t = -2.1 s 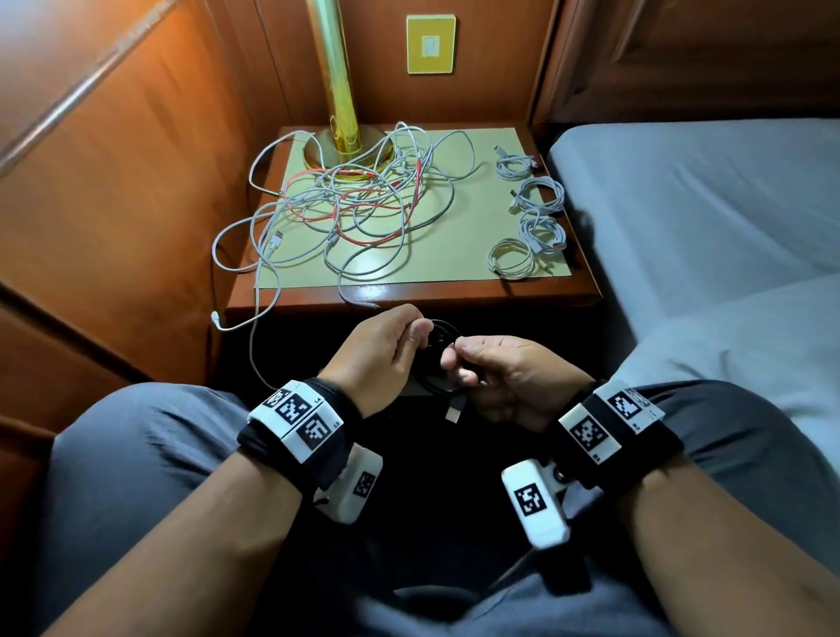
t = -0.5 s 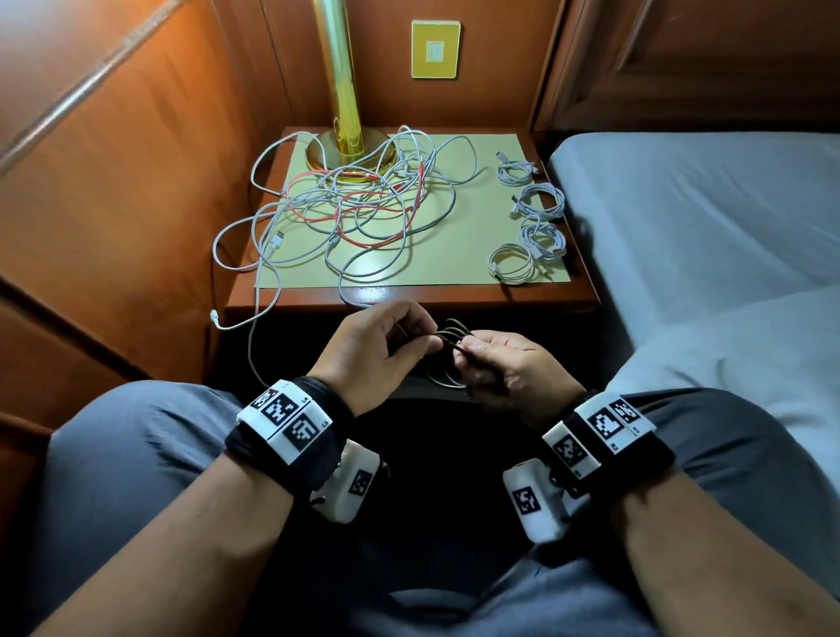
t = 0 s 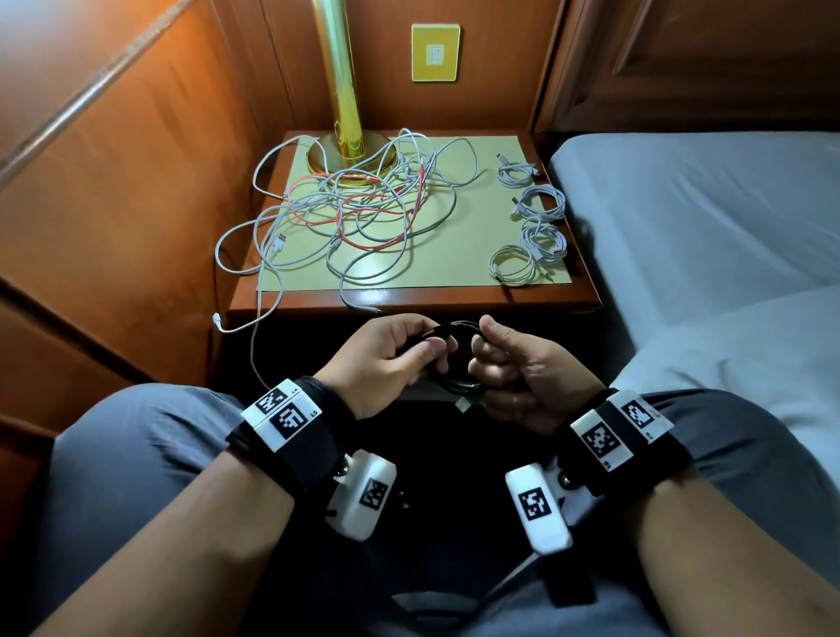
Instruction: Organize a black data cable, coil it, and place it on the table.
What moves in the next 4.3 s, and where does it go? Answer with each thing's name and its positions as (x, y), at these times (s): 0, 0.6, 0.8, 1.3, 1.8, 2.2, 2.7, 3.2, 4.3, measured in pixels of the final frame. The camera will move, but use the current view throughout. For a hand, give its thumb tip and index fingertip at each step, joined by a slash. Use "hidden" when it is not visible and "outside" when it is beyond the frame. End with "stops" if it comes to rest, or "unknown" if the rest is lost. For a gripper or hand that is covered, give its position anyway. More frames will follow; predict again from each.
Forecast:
black data cable: (455, 355) (450, 358) (446, 360) (480, 312) (474, 323) (453, 333) (446, 340) (448, 356) (455, 337)
left hand: (437, 339)/(449, 347) (426, 333)/(448, 335) (428, 332)/(455, 328) (356, 290)/(357, 280) (398, 338)/(415, 333) (382, 301)/(384, 277) (392, 314)/(396, 294) (418, 325)/(423, 306) (442, 357)/(429, 302)
right hand: (486, 314)/(501, 357) (473, 325)/(462, 360) (466, 328)/(480, 368) (526, 288)/(537, 334) (514, 296)/(530, 341) (493, 311)/(511, 355) (484, 320)/(503, 364) (481, 324)/(501, 368) (482, 309)/(490, 353)

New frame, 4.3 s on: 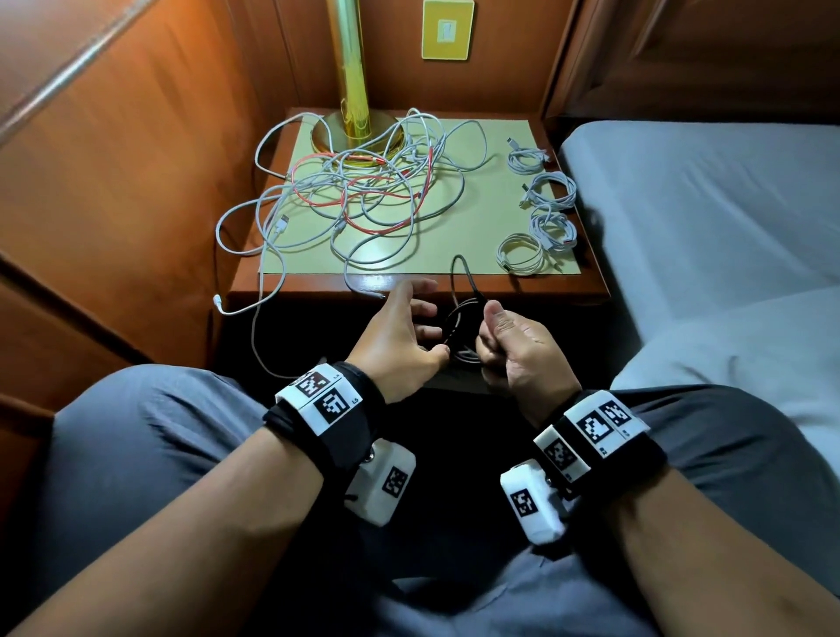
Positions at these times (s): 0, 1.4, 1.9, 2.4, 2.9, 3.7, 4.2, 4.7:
black data cable: (463, 326) (460, 340) (458, 328) (445, 349) (450, 343) (408, 311) (441, 337) (448, 333)
left hand: (449, 346)/(437, 290) (440, 335)/(457, 317) (436, 321)/(437, 327) (455, 348)/(450, 350) (452, 310)/(470, 352) (402, 277)/(436, 304) (437, 310)/(451, 335) (439, 317)/(451, 290)
right hand: (493, 298)/(499, 343) (480, 312)/(494, 351) (481, 307)/(473, 313) (464, 332)/(449, 323) (465, 325)/(453, 311) (482, 319)/(493, 341) (490, 322)/(464, 304) (469, 320)/(460, 299)

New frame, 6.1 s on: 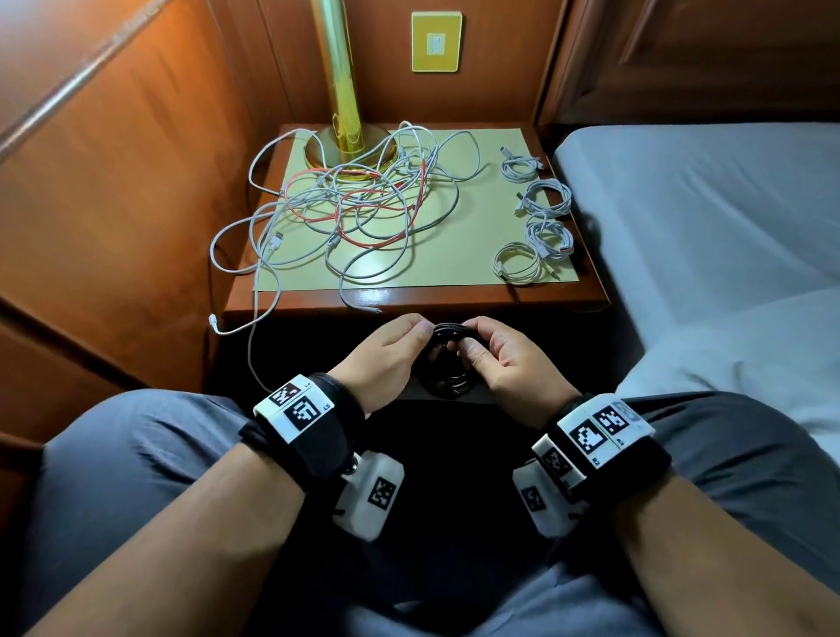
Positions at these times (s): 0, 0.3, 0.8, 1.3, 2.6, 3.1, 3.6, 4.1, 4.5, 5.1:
black data cable: (446, 359) (448, 361) (434, 339) (446, 338) (423, 320) (429, 314) (428, 243) (471, 180) (495, 208) (483, 215)
left hand: (430, 319)/(440, 339) (440, 321)/(438, 352) (415, 301)/(415, 338) (423, 310)/(429, 338) (382, 280)/(398, 323) (396, 266)/(411, 316) (396, 195)/(415, 245) (412, 158)/(416, 180) (443, 187)/(436, 200) (436, 204)/(423, 223)
right hand: (460, 340)/(446, 340) (458, 341)/(444, 339) (473, 328)/(458, 329) (461, 334)/(449, 330) (434, 370)/(429, 323) (461, 310)/(442, 310) (447, 250)/(440, 247) (485, 181)/(501, 175) (508, 210)/(518, 206) (488, 203)/(508, 216)

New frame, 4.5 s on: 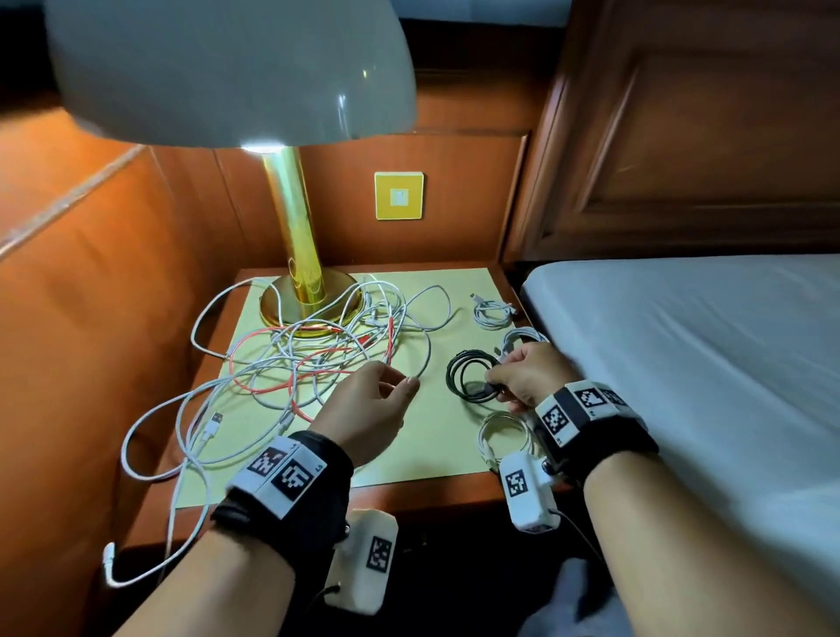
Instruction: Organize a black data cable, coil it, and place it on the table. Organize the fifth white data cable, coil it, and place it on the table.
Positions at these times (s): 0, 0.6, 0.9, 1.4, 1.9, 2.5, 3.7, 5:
white data cable: (192, 460) (192, 460) (192, 460) (190, 458) (189, 456) (191, 455) (149, 381) (390, 321)
left hand: (415, 372)/(407, 384) (407, 390)/(392, 412) (323, 377)/(309, 401) (252, 391)/(237, 403) (170, 441)/(147, 468) (172, 458)/(148, 469) (45, 362)/(70, 369) (283, 411)/(289, 388)
right hand: (489, 378)/(499, 374) (465, 367)/(488, 377) (479, 354)/(493, 376) (374, 387)/(399, 407) (302, 445)/(332, 444) (273, 464)/(300, 456) (235, 434)/(259, 445) (326, 310)/(313, 322)

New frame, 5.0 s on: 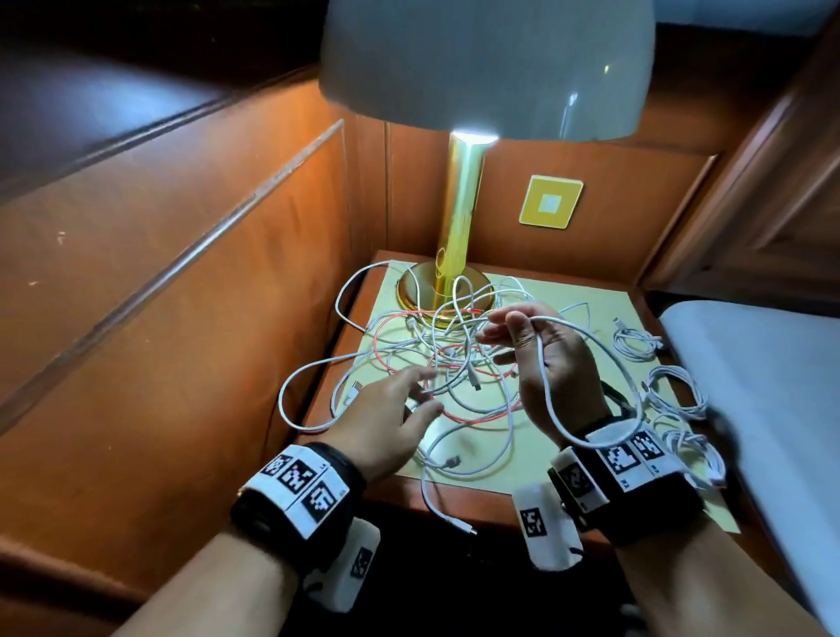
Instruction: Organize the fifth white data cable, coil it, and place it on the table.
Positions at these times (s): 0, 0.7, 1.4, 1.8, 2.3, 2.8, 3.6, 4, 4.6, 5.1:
white data cable: (571, 335) (726, 311) (561, 403) (481, 418) (447, 371) (484, 352) (512, 338) (517, 483) outside outside
left hand: (439, 399)/(445, 377) (343, 340)/(324, 320) (481, 411)/(475, 431) (445, 391)/(445, 333) (445, 352)/(454, 357) (434, 342)/(457, 339) (379, 372)/(397, 366) (444, 393)/(418, 305) (531, 612)/(534, 590) (523, 608)/(542, 629)
right hand: (516, 311)/(495, 320) (716, 299)/(690, 288) (540, 379)/(523, 361) (490, 402)/(464, 371) (473, 420)/(465, 415) (502, 343)/(545, 277) (531, 294)/(520, 291) (499, 393)/(489, 402) (629, 628)/(624, 624) (587, 634)/(586, 588)

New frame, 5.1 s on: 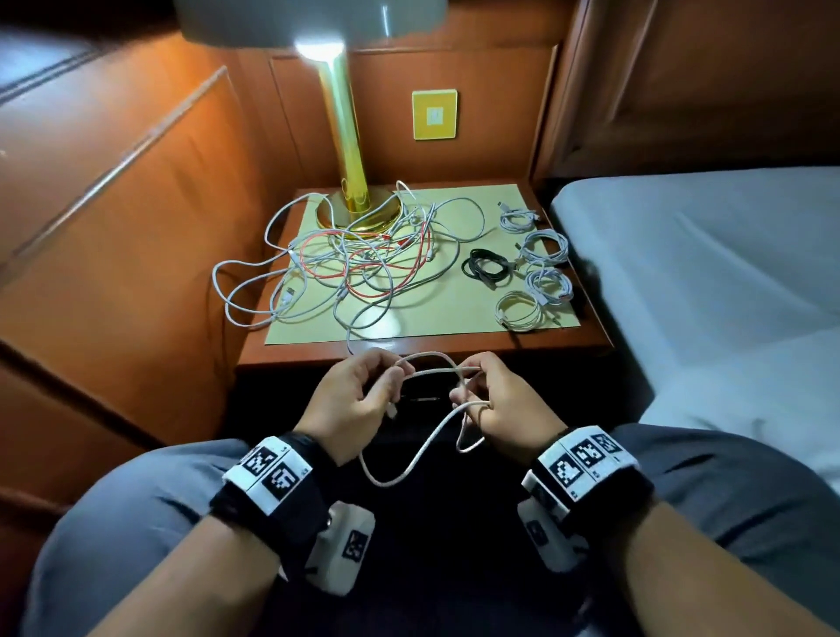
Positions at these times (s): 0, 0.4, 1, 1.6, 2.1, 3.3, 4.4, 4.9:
white data cable: (433, 407) (424, 395) (388, 311) (382, 304) (435, 321) (453, 372) (431, 368) (425, 368)
left hand: (396, 367)/(408, 375) (386, 385)/(382, 355) (316, 299)/(316, 324) (322, 276)/(316, 314) (389, 363)/(419, 343) (447, 365)/(451, 384) (416, 350)/(419, 359) (412, 341)/(418, 347)
right hand: (454, 389)/(457, 367) (444, 386)/(453, 389) (504, 325)/(513, 347) (489, 327)/(504, 362) (525, 296)/(510, 310) (468, 328)/(485, 376) (466, 349)/(454, 365) (455, 352)/(447, 377)

